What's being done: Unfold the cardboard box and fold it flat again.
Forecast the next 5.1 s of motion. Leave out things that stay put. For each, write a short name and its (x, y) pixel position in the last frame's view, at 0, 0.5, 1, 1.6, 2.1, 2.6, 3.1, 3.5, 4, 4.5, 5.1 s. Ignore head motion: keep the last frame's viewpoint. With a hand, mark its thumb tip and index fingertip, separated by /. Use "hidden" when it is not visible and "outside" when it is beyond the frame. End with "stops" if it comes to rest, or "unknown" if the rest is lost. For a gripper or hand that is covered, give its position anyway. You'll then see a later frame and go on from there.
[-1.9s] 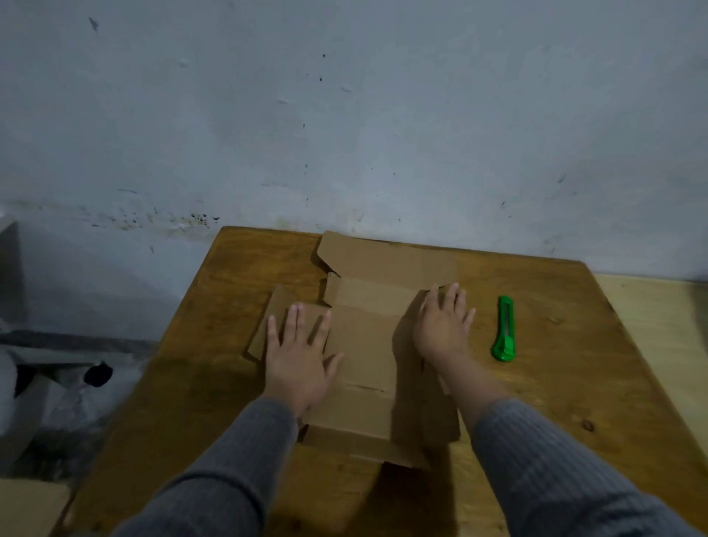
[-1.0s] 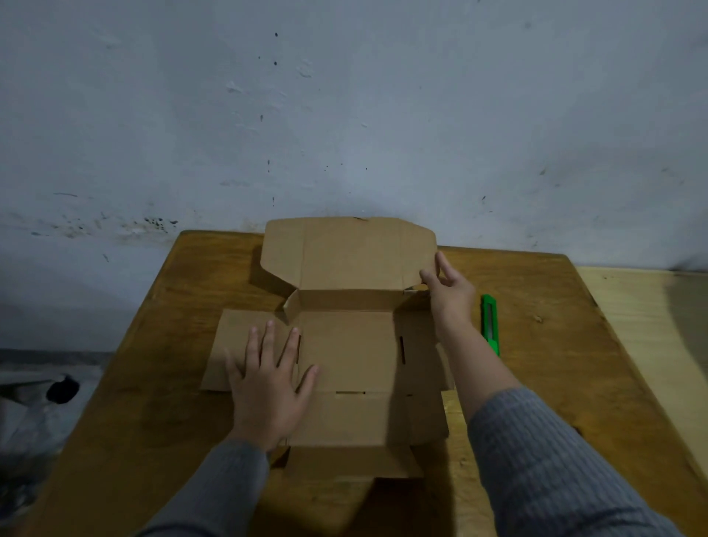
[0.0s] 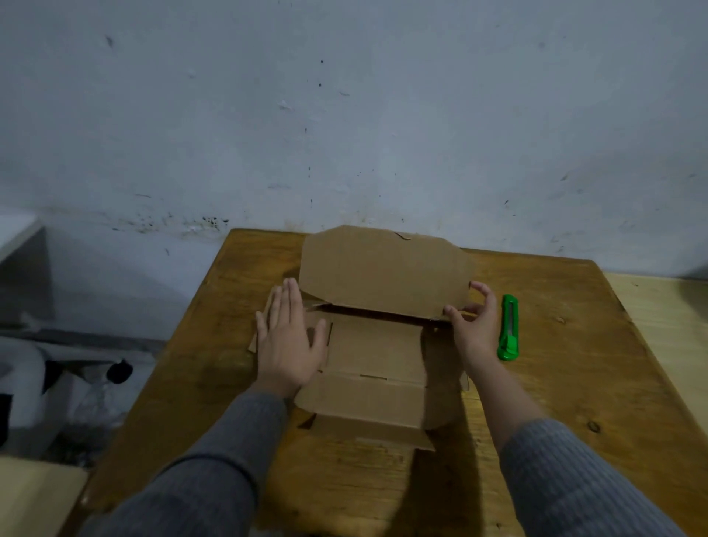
brown cardboard box: (374, 338) (374, 341) (380, 354) (373, 373) (366, 370) (365, 372) (361, 368) (361, 361) (362, 359) (367, 357) (351, 357)
left hand: (321, 314)/(289, 276) (372, 256)/(375, 227) (334, 284)/(371, 266) (339, 378)/(350, 362) (331, 411)/(341, 392) (339, 405)/(344, 388) (360, 378)/(360, 351) (366, 365)/(357, 345) (362, 378)/(369, 344) (368, 391)/(356, 341) (368, 390)/(357, 341)
right hand: (448, 306)/(471, 283) (451, 302)/(472, 282) (443, 290)/(435, 273) (433, 384)/(429, 370) (426, 425)/(415, 400) (426, 426)/(417, 405) (431, 438)/(421, 407) (429, 417)/(431, 399) (423, 400)/(430, 376) (462, 397)/(471, 372) (429, 389)/(428, 356)

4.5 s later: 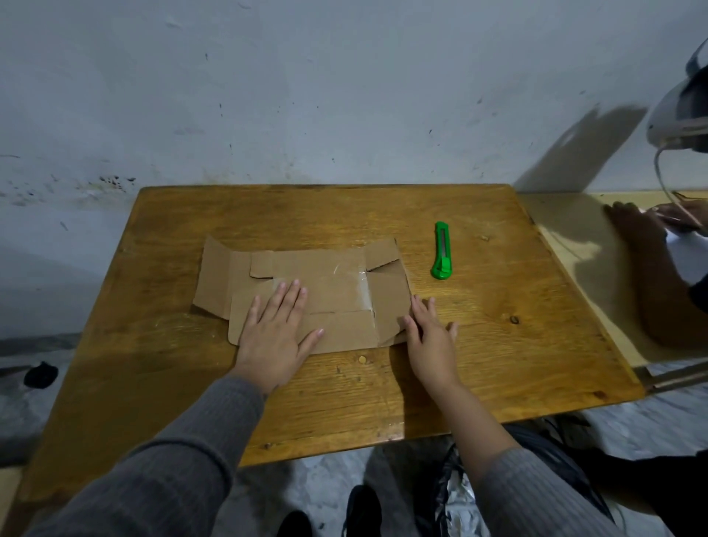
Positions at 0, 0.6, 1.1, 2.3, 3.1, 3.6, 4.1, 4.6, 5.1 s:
brown cardboard box: (315, 297) (299, 298) (295, 300) (274, 287) (301, 279) (305, 283) stops
left hand: (320, 327)/(303, 284) (321, 327)/(303, 284) (321, 325)/(303, 285) (202, 294)/(161, 269) (279, 289)/(261, 262) (302, 307)/(285, 270) (295, 301)/(286, 276) (293, 289)/(282, 278) (316, 296)/(298, 279)
right hand: (408, 316)/(413, 294) (377, 313)/(373, 284) (360, 329)/(351, 291) (331, 317)/(322, 285) (332, 319)/(323, 285) (331, 317)/(324, 284) (329, 313)/(322, 279) (329, 313)/(323, 278) (329, 313)/(327, 275)

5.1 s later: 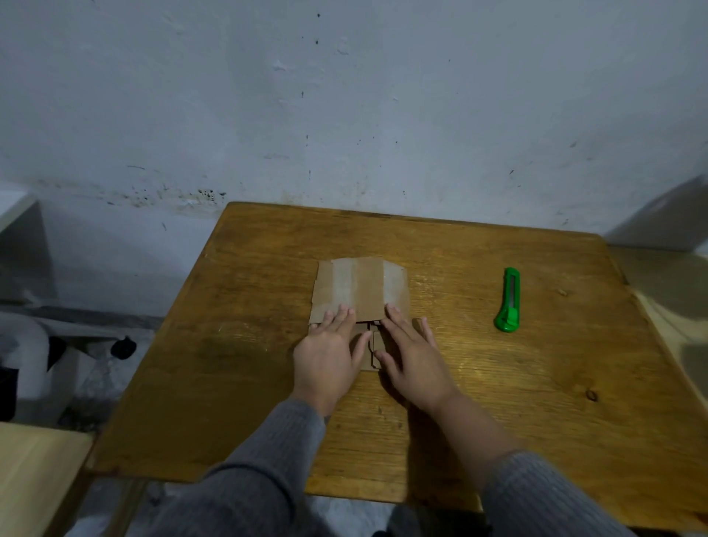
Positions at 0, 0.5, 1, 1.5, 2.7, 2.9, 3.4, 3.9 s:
brown cardboard box: (360, 312) (359, 315) (358, 314) (360, 315) (360, 315) (360, 314) (376, 330) (586, 471)
left hand: (368, 329)/(352, 307) (377, 344)/(351, 304) (377, 346)/(352, 305) (357, 321)/(353, 304) (354, 304)/(350, 273) (351, 302)/(323, 271) (372, 323)/(349, 281) (576, 464)/(560, 387)
right hand: (378, 348)/(382, 308) (378, 346)/(384, 316) (381, 296)/(386, 266) (370, 297)/(373, 271) (370, 298)/(374, 270) (375, 298)/(395, 273) (398, 316)/(402, 280) (627, 470)/(662, 423)

